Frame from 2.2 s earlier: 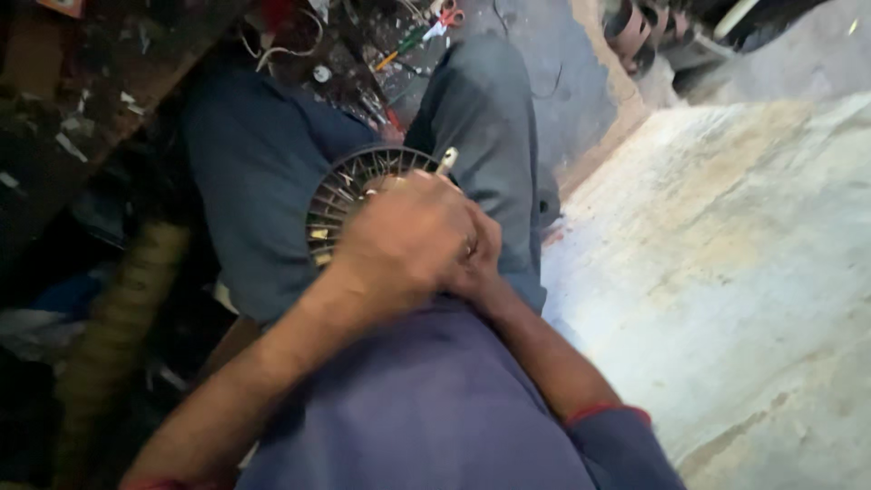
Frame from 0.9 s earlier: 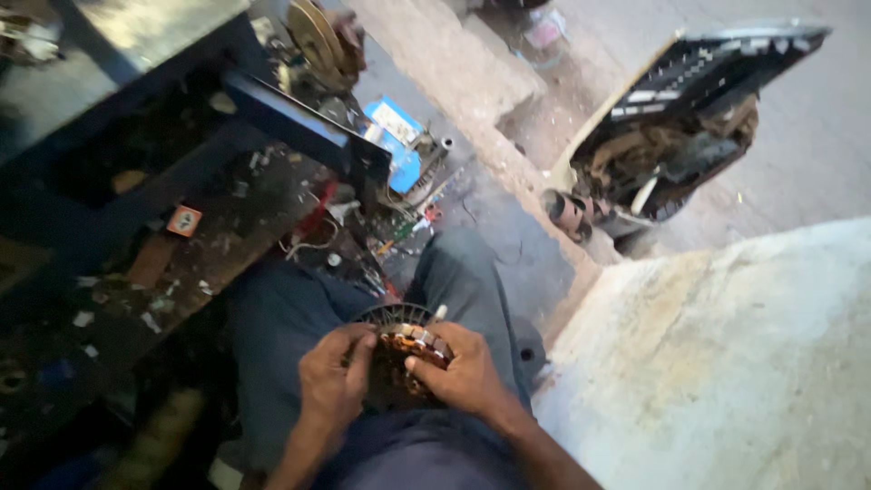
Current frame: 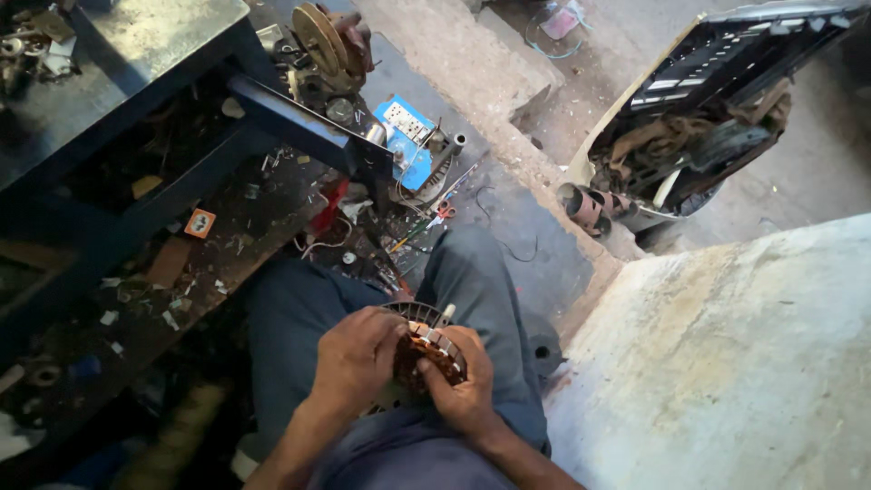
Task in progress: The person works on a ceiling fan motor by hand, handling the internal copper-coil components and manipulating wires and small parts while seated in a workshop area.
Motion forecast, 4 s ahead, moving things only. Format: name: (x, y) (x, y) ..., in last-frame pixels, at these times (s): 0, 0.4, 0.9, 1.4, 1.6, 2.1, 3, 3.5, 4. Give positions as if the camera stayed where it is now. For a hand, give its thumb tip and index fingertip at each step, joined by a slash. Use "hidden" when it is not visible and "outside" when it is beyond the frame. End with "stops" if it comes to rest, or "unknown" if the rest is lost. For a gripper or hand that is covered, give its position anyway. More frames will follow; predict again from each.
left hand: (404, 335)/(409, 327) (412, 335)/(418, 327) (398, 340)/(401, 324) (405, 335)/(408, 322) (436, 373)/(447, 349) (329, 324)/(342, 323) (396, 325)/(398, 314) (416, 333)/(419, 317) (433, 349)/(439, 326)
right hand: (422, 366)/(438, 336) (428, 362)/(443, 334) (426, 366)/(438, 338) (427, 364)/(443, 335) (425, 369)/(443, 336) (422, 354)/(436, 335) (424, 349)/(437, 335) stops

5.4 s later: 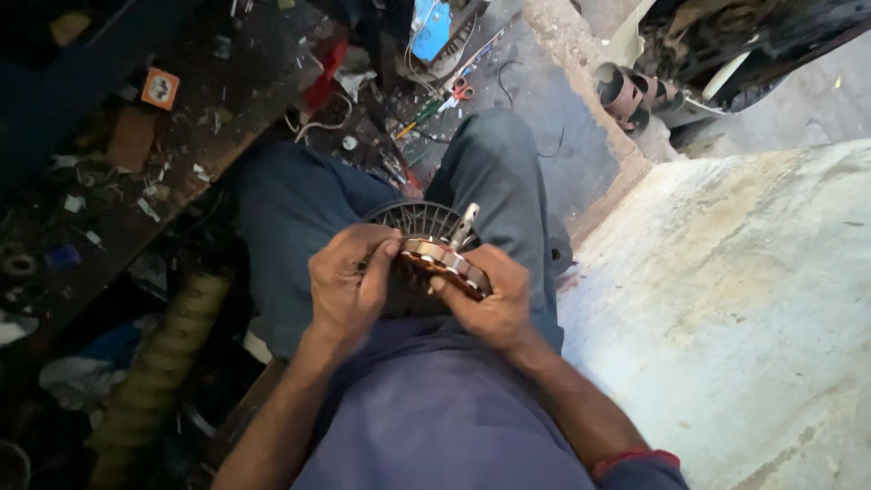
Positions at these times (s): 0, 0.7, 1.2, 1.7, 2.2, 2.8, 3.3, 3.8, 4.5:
copper-wound fan stator with shaft: (442, 268) (456, 258) (462, 259) (450, 256) (460, 261) (461, 269) (434, 265) (455, 262) (463, 265)
left hand: (390, 239)/(392, 236) (427, 238)/(427, 227) (448, 256)/(457, 238) (473, 275)/(484, 255) (461, 264)/(469, 243) (428, 243)/(430, 233) (394, 237)/(395, 233) (425, 238)/(427, 231) (480, 271)/(482, 260)
right hand: (437, 280)/(450, 258) (446, 270)/(459, 252) (447, 270)/(461, 258) (452, 272)/(468, 255) (453, 268)/(470, 251) (450, 279)/(464, 255) (431, 272)/(444, 253) (450, 265)/(469, 247) (456, 267)/(478, 253)

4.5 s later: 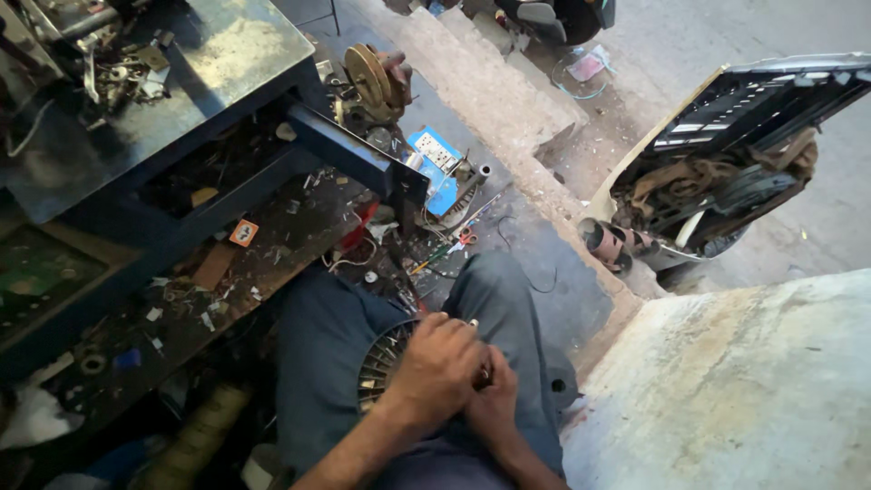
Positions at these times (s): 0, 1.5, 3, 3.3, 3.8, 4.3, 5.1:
copper-wound fan stator with shaft: (460, 365) (448, 362) (457, 359) (454, 365) (442, 355) (462, 362) (453, 368)
left hand: (469, 363)/(471, 353) (398, 338)/(397, 325) (449, 368)/(456, 350) (431, 353)/(435, 336) (459, 374)/(464, 363) (446, 361)/(446, 352) (405, 341)/(413, 335)
right hand: (453, 366)/(473, 353) (438, 378)/(456, 351) (444, 371)/(459, 355) (445, 373)/(457, 357) (448, 372)/(458, 354) (449, 367)/(463, 359) (448, 374)/(463, 364)

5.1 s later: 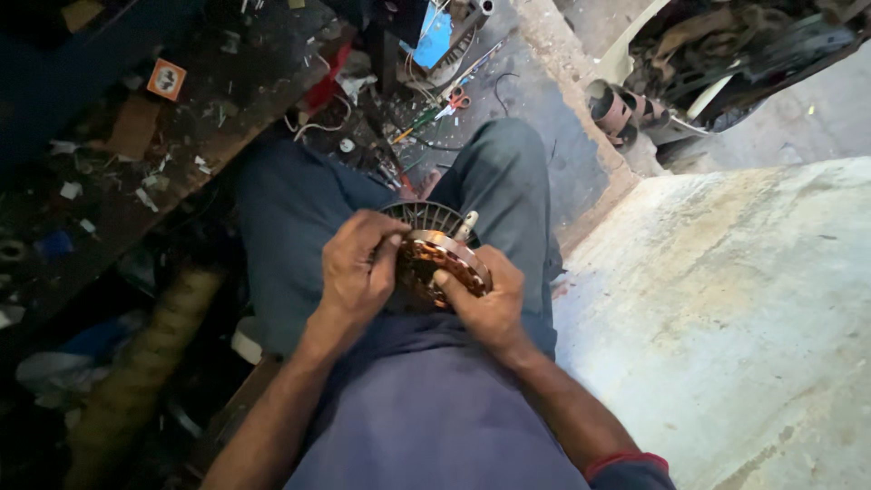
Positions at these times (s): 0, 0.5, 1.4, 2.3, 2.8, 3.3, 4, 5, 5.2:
copper-wound fan stator with shaft: (444, 265) (457, 259) (461, 252) (436, 254) (440, 250) stops
left hand: (391, 234)/(401, 227) (459, 270)/(467, 251) (484, 273)/(496, 255) (385, 231)/(391, 221) (405, 228)/(414, 213) (424, 235)/(434, 224) (425, 243)/(435, 230) (390, 231)/(397, 224) (421, 237)/(430, 226)
right hand: (438, 272)/(455, 261) (447, 268)/(461, 233) (458, 261)/(473, 244) (430, 259)/(443, 224) (437, 259)/(451, 231) (437, 257)/(449, 231) (435, 261)/(450, 232) (439, 263)/(452, 236) (438, 257)/(450, 228)

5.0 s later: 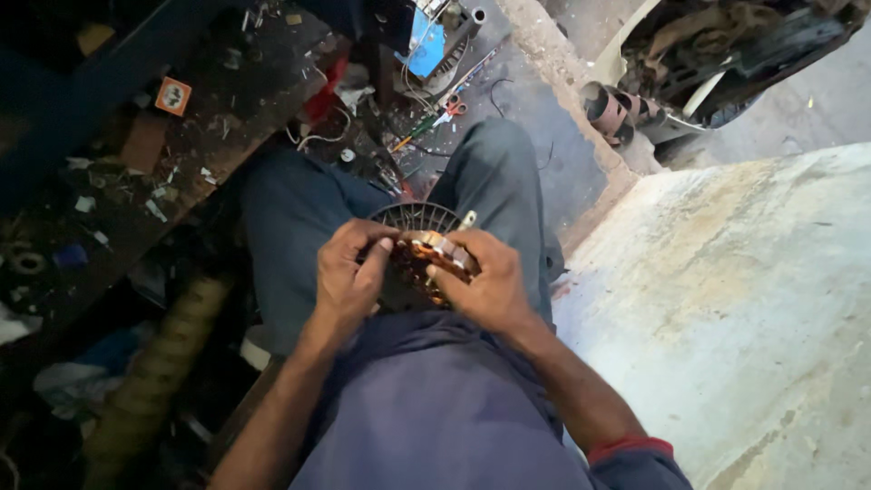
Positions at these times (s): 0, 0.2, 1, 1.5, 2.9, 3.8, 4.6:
copper-wound fan stator with shaft: (438, 261) (441, 256) (439, 250) (443, 258) (437, 292) stops
left hand: (386, 240)/(393, 233) (416, 244)/(424, 233) (407, 237)/(411, 223) (411, 244)/(418, 226) (605, 357)/(652, 328) (686, 417)/(644, 366) (639, 423)/(605, 366)
right hand: (435, 269)/(446, 243) (434, 264)/(445, 235) (434, 264)/(448, 237) (436, 267)/(451, 243) outside (574, 88)/(573, 96) (588, 119)/(587, 123)

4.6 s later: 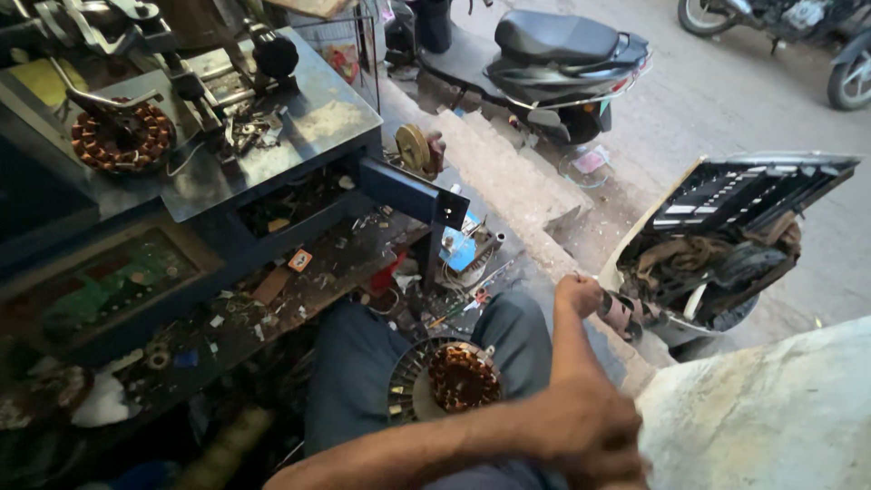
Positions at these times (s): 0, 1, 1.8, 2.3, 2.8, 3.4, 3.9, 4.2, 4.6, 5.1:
left hand: (630, 487)/(600, 444) (451, 386)/(455, 377) (447, 356)/(454, 346) (464, 364)/(477, 345) (427, 344)/(431, 337) (458, 353)/(467, 338) (449, 342)/(456, 329) (456, 350)/(461, 337) (453, 356)/(460, 338) (447, 347)/(454, 328)
right hand: (578, 273)/(578, 276) (472, 397)/(474, 387) (463, 383)/(478, 358) (463, 373)/(477, 351) (465, 375)/(478, 359) (465, 368)/(476, 345) (466, 372)/(480, 351) stops

